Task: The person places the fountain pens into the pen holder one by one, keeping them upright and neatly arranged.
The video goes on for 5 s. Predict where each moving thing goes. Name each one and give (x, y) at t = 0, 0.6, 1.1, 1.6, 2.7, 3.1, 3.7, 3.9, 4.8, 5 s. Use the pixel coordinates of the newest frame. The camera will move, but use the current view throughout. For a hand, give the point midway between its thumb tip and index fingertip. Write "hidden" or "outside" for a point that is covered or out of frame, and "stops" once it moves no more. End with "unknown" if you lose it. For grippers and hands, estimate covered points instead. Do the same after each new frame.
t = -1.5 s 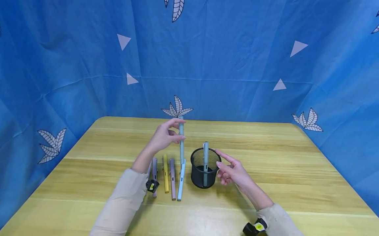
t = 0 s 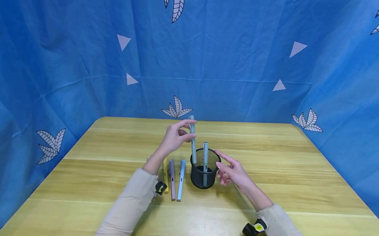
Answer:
gray-green fountain pen: (193, 140) (195, 143) (196, 147) (197, 153) (200, 163) stops
left hand: (197, 128) (198, 127) (199, 131) (201, 135) (203, 144) (203, 145) (202, 143) (200, 143) (191, 143) (189, 144)

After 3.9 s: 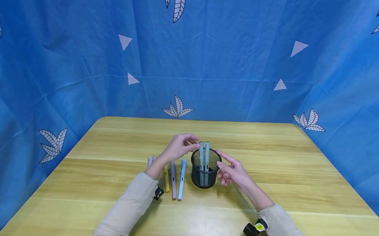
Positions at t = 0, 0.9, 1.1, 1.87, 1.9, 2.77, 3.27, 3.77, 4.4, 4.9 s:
left hand: (201, 143) (192, 143) (190, 143) (182, 143) (181, 143) (169, 143) (163, 145) (158, 146) (155, 148) (153, 153)

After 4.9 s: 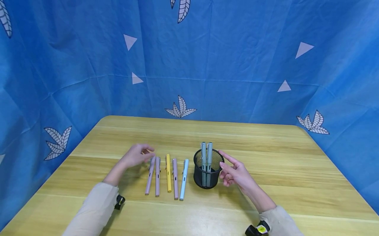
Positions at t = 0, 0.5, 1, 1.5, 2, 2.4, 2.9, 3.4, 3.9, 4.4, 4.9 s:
pale pink fountain pen: (150, 175) (150, 175) (150, 175) (150, 175) (150, 174) (148, 174) (147, 174) (147, 170) (150, 165) (154, 162) (159, 158)
left hand: (156, 152) (155, 157) (156, 159) (157, 161) (157, 161) (156, 162) (154, 162) (157, 158) (158, 152) (162, 148) (167, 145)

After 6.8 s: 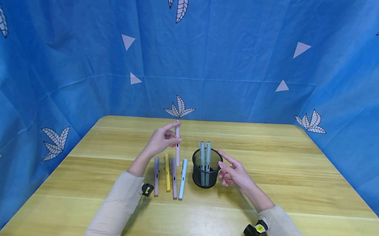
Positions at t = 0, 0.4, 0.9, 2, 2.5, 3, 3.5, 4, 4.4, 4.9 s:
pale pink fountain pen: (178, 144) (182, 142) (185, 141) (195, 142) (196, 144) (198, 150) (199, 157) (200, 160) stops
left hand: (183, 131) (187, 128) (189, 127) (198, 127) (200, 131) (202, 136) (203, 140) (204, 143) (204, 144) (201, 142)

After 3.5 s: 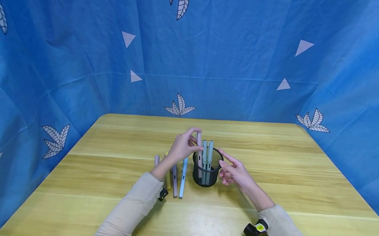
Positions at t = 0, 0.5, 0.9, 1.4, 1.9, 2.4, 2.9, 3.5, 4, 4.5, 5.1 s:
left hand: (204, 139) (205, 142) (205, 143) (201, 141) (195, 142) (190, 144) (185, 145) (177, 146) (171, 146) (166, 151) (162, 157)

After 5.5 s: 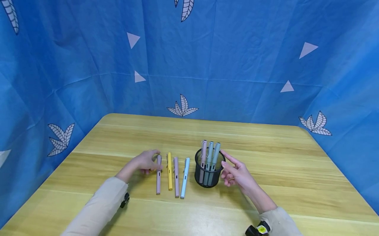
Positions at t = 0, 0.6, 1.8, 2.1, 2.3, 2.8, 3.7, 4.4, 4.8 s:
pale pink fountain pen: (159, 175) (157, 175) (161, 171) (165, 168) (167, 167) (170, 162) (177, 154) (184, 146) (185, 142)
left hand: (164, 159) (164, 161) (167, 157) (171, 154) (172, 153) (176, 149) (183, 139) (187, 128) (186, 124)

